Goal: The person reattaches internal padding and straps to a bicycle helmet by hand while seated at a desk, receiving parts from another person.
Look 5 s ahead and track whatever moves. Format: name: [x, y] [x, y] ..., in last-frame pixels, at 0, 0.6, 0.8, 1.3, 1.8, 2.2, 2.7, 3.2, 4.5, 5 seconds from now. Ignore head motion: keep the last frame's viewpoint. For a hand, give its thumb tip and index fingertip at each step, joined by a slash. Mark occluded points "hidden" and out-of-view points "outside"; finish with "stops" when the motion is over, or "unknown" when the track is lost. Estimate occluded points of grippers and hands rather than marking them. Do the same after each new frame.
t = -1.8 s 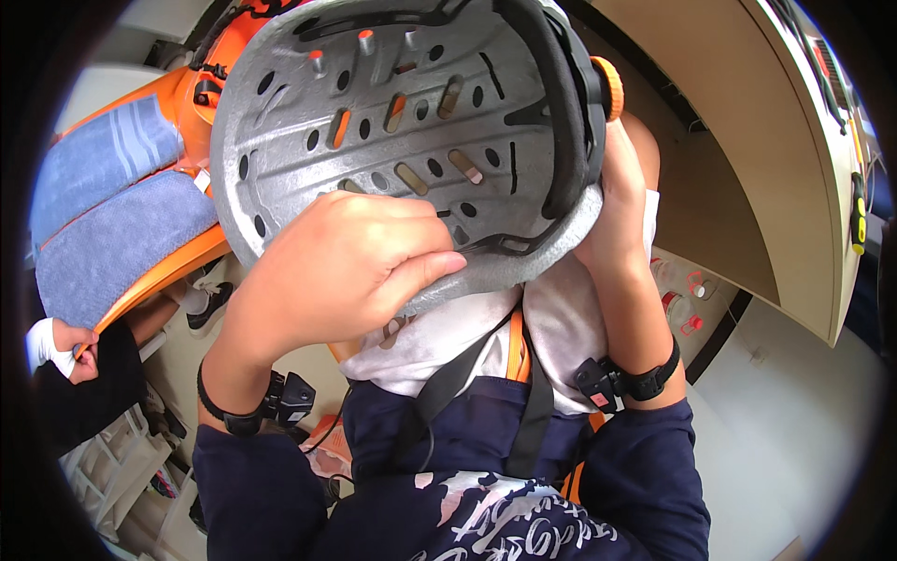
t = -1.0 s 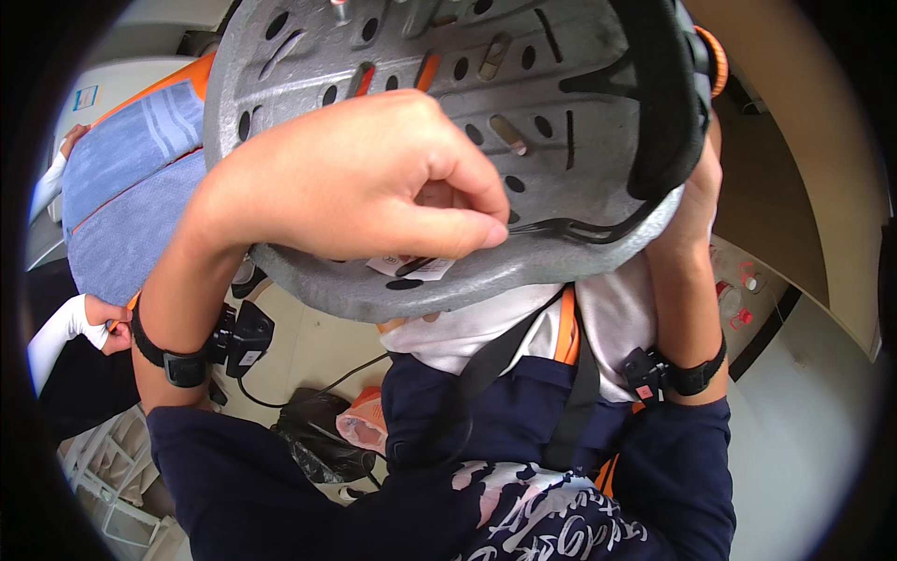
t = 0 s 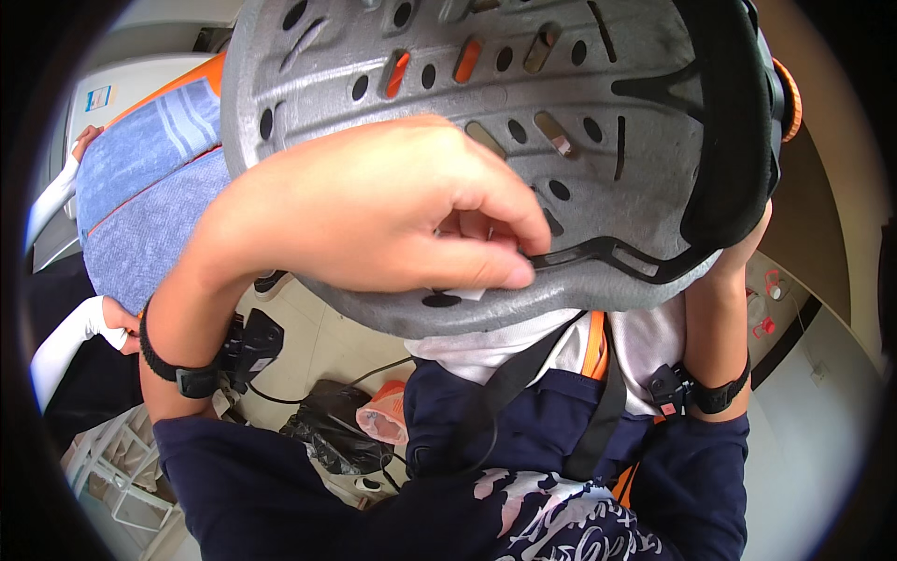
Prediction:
gray foam helmet liner with black band and orange dial: [498, 140] [495, 169] [494, 174] [496, 169] [496, 176] [531, 189] [526, 245] [511, 245] [494, 244] [481, 160]
left hand: [508, 279]/[511, 256] [440, 327]/[448, 302] [454, 339]/[458, 319] [445, 324]/[448, 300] [451, 333]/[454, 306] [472, 327]/[497, 316] [384, 361]/[536, 323] [360, 387]/[543, 329] [497, 229]/[540, 251] [453, 265]/[443, 220]
right hand: [726, 146]/[714, 105] [723, 142]/[712, 103] [722, 143]/[711, 104] [722, 140]/[711, 102] [706, 142]/[697, 100] [729, 71]/[648, 41] [662, 61]/[605, 59] [662, 56]/[605, 61] [548, 362]/[571, 243] [619, 146]/[643, 59]

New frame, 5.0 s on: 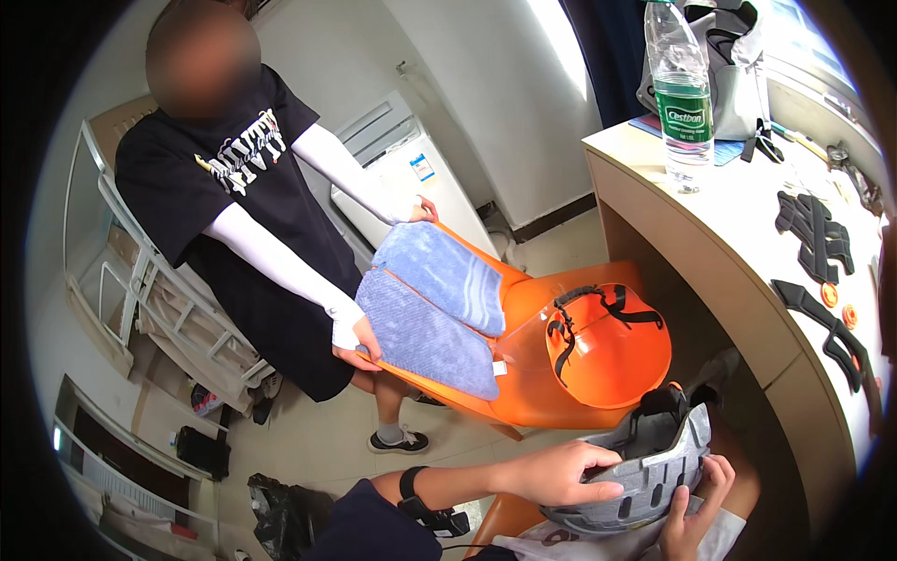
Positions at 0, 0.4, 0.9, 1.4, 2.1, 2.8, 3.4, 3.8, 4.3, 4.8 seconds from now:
gray foam helmet liner with black band and orange dial: [638, 473] [653, 469] [659, 453] [667, 451] [670, 466] [677, 465] [667, 481] [680, 481] [657, 485] [660, 476]
left hand: [617, 496]/[612, 485] [616, 518]/[625, 499] [572, 530]/[604, 506] [575, 533]/[612, 506] [581, 526]/[622, 514] [597, 534]/[627, 506] [654, 437]/[678, 450] [655, 468]/[672, 459] [630, 471]/[657, 465] [673, 506]/[692, 476]
right hand: [680, 486]/[708, 455] [701, 495]/[728, 456] [723, 490]/[709, 458] [709, 509]/[721, 449] [742, 484]/[722, 458] [736, 479]/[723, 454] [725, 484]/[719, 452] [758, 488]/[791, 440] [694, 517]/[719, 487] [670, 539]/[704, 506]

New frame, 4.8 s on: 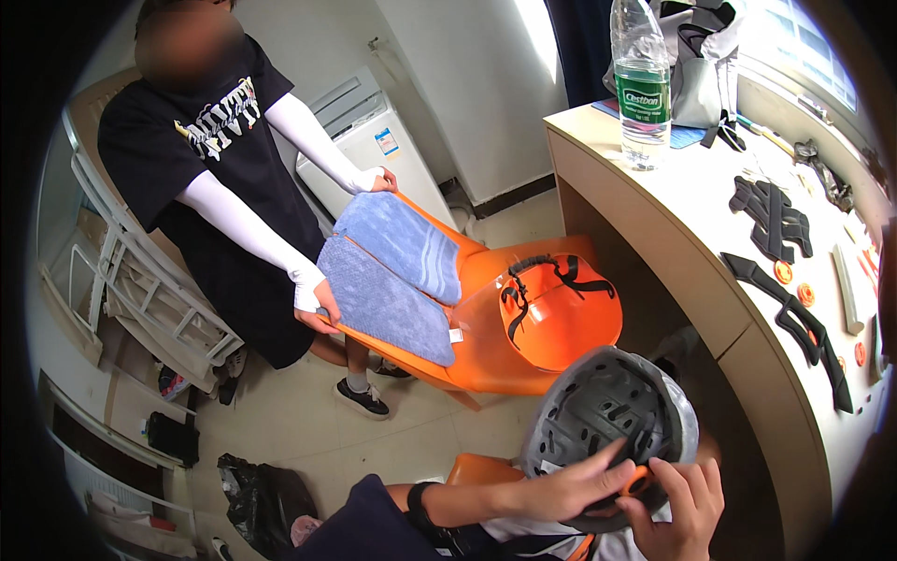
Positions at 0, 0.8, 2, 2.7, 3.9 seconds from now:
gray foam helmet liner with black band and orange dial: [611, 432] [608, 374] [637, 404] [635, 404] [645, 400]
left hand: [626, 461]/[645, 436] [608, 434]/[651, 418] [653, 481]/[671, 458] [663, 510]/[683, 463] [648, 519]/[668, 474]
right hand: [627, 496]/[658, 461] [607, 473]/[651, 433] [650, 486]/[668, 480] [677, 492]/[661, 507] [651, 508]/[693, 484]

